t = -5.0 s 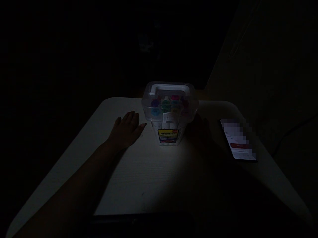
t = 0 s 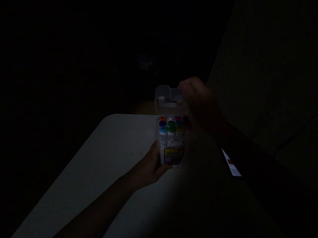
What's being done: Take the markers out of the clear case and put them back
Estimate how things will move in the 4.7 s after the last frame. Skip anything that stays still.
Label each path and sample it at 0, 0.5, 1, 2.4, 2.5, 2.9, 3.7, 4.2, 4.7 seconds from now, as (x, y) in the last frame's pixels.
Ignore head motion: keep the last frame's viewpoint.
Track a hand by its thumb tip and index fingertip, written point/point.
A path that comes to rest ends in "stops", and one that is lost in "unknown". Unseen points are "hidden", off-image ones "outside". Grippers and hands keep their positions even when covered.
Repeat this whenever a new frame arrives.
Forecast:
clear plastic marker case: (172, 138) (175, 140) hidden (162, 143) (161, 144) (161, 147) (159, 144) (160, 144) (158, 142)
white marker with orange cap: (162, 120) (164, 126) hidden (164, 132) (165, 132) (168, 135) (165, 134) (167, 135) (163, 133)
white marker with light blue cap: (163, 141) (166, 144) hidden (161, 147) (161, 149) (159, 152) (157, 149) (159, 149) (156, 147)
right hand: (182, 85)/(179, 95) (181, 98)/(177, 110) (179, 117)/(168, 118) (188, 135)/(181, 132) (189, 138)/(181, 135) (188, 145)/(181, 140) (196, 146)/(191, 136) (197, 145)/(191, 142) (195, 144)/(190, 136)

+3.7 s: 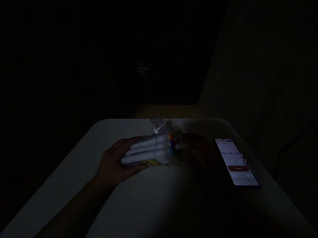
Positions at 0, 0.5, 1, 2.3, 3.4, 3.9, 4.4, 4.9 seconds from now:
clear plastic marker case: (150, 151) (151, 151) (150, 149) (148, 144) (151, 154) (151, 155) (149, 153) (152, 154)
white marker with yellowish cap: (179, 145) (179, 146) (178, 146) (188, 138) (182, 135) stops
white marker with orange cap: (153, 141) (154, 142) (151, 139) hidden (151, 150) (151, 150) (160, 147) (161, 148)
left hand: (144, 165)/(140, 140) (145, 165)/(141, 139) (143, 162)/(139, 138) (144, 157)/(136, 136) (143, 167)/(143, 140) (143, 167)/(142, 140) (143, 165)/(141, 139) (145, 166)/(143, 139)
right hand: (189, 153)/(183, 142) (191, 152)/(185, 148) (189, 150)/(184, 141) (194, 142)/(196, 134) (179, 156)/(173, 150) (179, 157)/(174, 150) (187, 146)/(185, 138) (188, 147)/(188, 136)

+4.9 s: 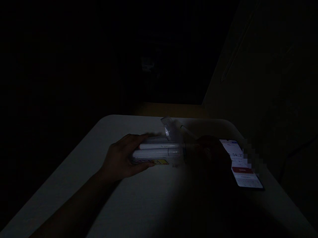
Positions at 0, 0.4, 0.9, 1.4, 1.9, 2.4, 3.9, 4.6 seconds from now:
white marker with orange cap: (170, 145) (175, 143) (174, 144) (176, 144) (176, 145) (184, 142) (192, 138) (190, 135)
white marker with light blue cap: (158, 154) (157, 152) (158, 152) (158, 153) (158, 154) (158, 151) (157, 145) (157, 147)
left hand: (151, 162)/(150, 136) (150, 161)/(149, 135) (151, 161)/(150, 136) (152, 162)/(150, 136) (151, 162)/(150, 137) (151, 160)/(148, 136) (150, 155)/(143, 134) (150, 158)/(145, 134)
right hand: (194, 145)/(195, 135) (196, 144)/(197, 134) (202, 148)/(197, 139) (197, 151)/(190, 142) (196, 149)/(189, 142) (190, 148)/(192, 139) (193, 146)/(194, 138) (189, 156)/(183, 140)

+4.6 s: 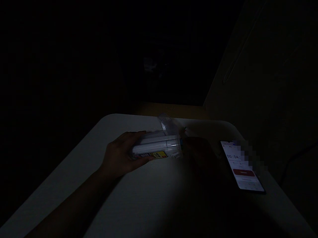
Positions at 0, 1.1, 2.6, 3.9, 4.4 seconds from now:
white marker with light blue cap: (158, 145) (161, 144) (170, 147) (183, 145) (180, 144)
right hand: (189, 155)/(184, 140) (187, 156)/(181, 149) (203, 149)/(194, 137) (195, 145)/(195, 135) (185, 150)/(187, 139)

